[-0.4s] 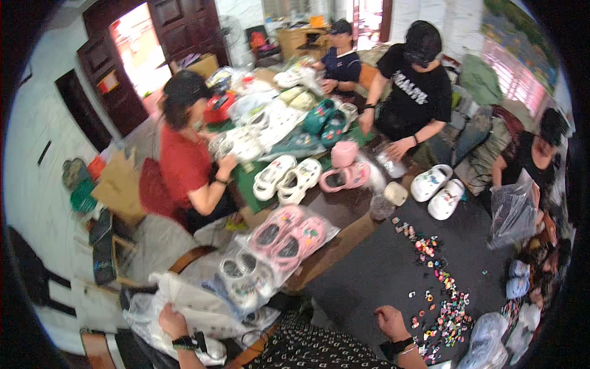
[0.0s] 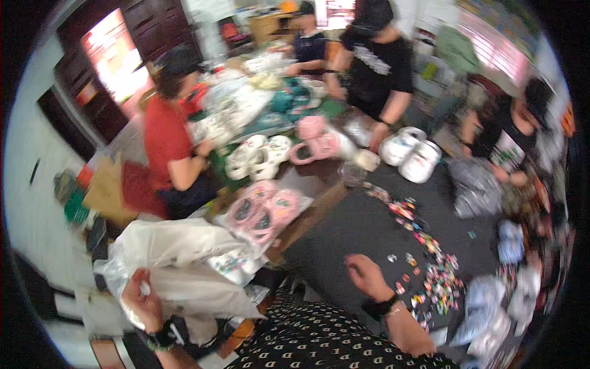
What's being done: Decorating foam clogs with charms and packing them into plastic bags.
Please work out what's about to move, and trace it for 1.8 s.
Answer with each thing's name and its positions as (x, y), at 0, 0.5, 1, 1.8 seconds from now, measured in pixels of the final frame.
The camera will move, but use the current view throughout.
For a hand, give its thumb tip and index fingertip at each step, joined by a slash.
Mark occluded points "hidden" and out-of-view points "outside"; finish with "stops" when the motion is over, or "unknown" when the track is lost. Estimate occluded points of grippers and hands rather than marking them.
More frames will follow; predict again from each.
bagged pair of white clogs: (175, 272) (423, 259) (487, 312) (516, 316)
left hand: (146, 276)/(143, 272) (367, 286)/(374, 278) (469, 332)/(487, 330) (439, 296)/(446, 294)
right hand: (351, 271)/(350, 262) (382, 309)/(424, 248) (469, 329)/(481, 319) (509, 323)/(511, 325)

